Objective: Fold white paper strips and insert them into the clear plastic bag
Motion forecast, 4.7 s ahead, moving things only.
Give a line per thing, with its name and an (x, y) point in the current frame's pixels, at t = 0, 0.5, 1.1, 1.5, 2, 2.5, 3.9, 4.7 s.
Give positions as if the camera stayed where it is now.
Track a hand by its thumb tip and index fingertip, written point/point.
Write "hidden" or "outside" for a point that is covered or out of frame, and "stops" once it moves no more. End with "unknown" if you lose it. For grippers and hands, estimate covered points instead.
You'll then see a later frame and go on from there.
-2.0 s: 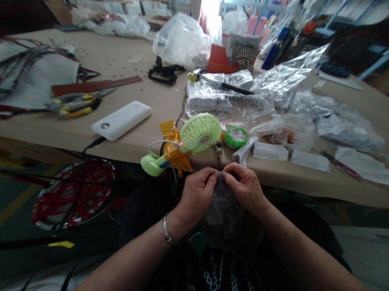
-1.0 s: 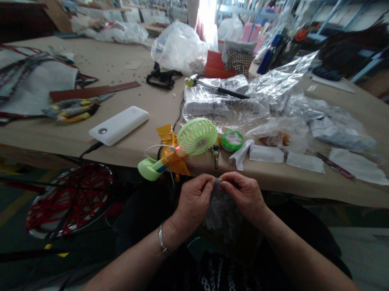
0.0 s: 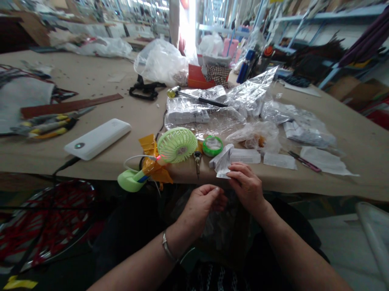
white paper strip: (224, 173) (230, 173) (227, 213) (226, 216) (227, 215) (228, 216) (219, 219) (219, 222)
white paper strip: hidden hidden hidden (244, 168) (229, 223) (228, 225) hidden hidden
left hand: (223, 189)/(223, 194) (226, 186)/(230, 190) (235, 199)/(235, 201) (230, 201)/(233, 203) (233, 204)/(233, 204) (235, 205)/(234, 206) (226, 204)/(228, 202) (226, 205)/(230, 209)
right hand: (230, 177)/(225, 177) (237, 182)/(231, 180) (236, 181)/(239, 163) (248, 177)/(244, 176) (235, 225)/(229, 226) (235, 229)/(228, 227) (226, 221)/(221, 223) (231, 210)/(229, 200)

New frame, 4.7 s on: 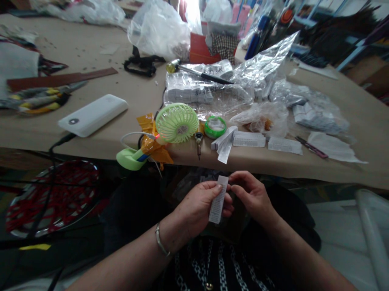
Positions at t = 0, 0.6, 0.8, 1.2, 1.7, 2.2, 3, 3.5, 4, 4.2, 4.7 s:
white paper strip: (218, 200) (218, 207) (215, 205) (212, 206) (208, 204) (203, 178) (199, 164) (199, 162) hidden hidden hidden
left hand: (226, 186)/(230, 189) (227, 191)/(229, 201) (224, 191)/(228, 199) (222, 192)/(226, 198) (217, 188)/(221, 195) (204, 180)/(209, 183) (195, 164)/(200, 168) (195, 162)/(200, 166) (194, 173)/(197, 178) (191, 175)/(194, 171) (201, 179)/(205, 180)
right hand: (231, 190)/(229, 181) (227, 191)/(221, 180) (226, 195)/(222, 178) (222, 194)/(216, 181) (218, 185)/(218, 186) (207, 176)/(206, 179) (203, 163)/(202, 166) (203, 161)/(202, 165) (211, 174)/(209, 174) (224, 165)/(222, 158) (227, 157)/(222, 157)

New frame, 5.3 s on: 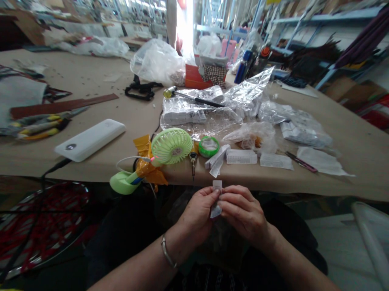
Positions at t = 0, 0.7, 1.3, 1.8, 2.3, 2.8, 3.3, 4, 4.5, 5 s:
white paper strip: (216, 199) (217, 211) (216, 214) (215, 215) (213, 223) (207, 220) (212, 223) (213, 234) (209, 230) (208, 229)
white paper strip: hidden (237, 180) (215, 222) hidden hidden hidden hidden hidden hidden hidden
white paper strip: hidden hidden hidden (268, 172) (217, 202) hidden hidden hidden hidden hidden
left hand: (224, 191)/(225, 193) (221, 197)/(225, 198) (223, 200)/(224, 200) (222, 201)/(223, 202) (225, 203)/(225, 204) (216, 200)/(218, 203) (220, 206)/(225, 213) (226, 222)/(227, 234) (221, 217)/(222, 228) (220, 216)/(222, 223)
right hand: (226, 208)/(219, 201) (239, 190)/(235, 191) (230, 217)/(224, 210) (270, 181)/(268, 173) (222, 218)/(215, 220) (213, 223)/(206, 225) (221, 203)/(221, 203) (222, 227)/(212, 217) (215, 217)/(210, 201) (215, 216)/(210, 202)

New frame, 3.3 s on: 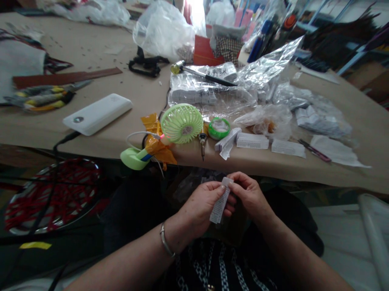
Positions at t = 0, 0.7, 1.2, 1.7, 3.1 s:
white paper strip: (220, 201) (222, 211) (218, 207) (216, 206) (202, 192)
left hand: (230, 186)/(233, 193) (235, 200)/(235, 211) (230, 196)/(230, 206) (229, 196)/(230, 202) (205, 181)/(209, 180)
right hand: (229, 184)/(230, 184) (231, 205)/(221, 195) (224, 196)/(219, 181) (224, 195)/(218, 182) (204, 223)/(214, 181)

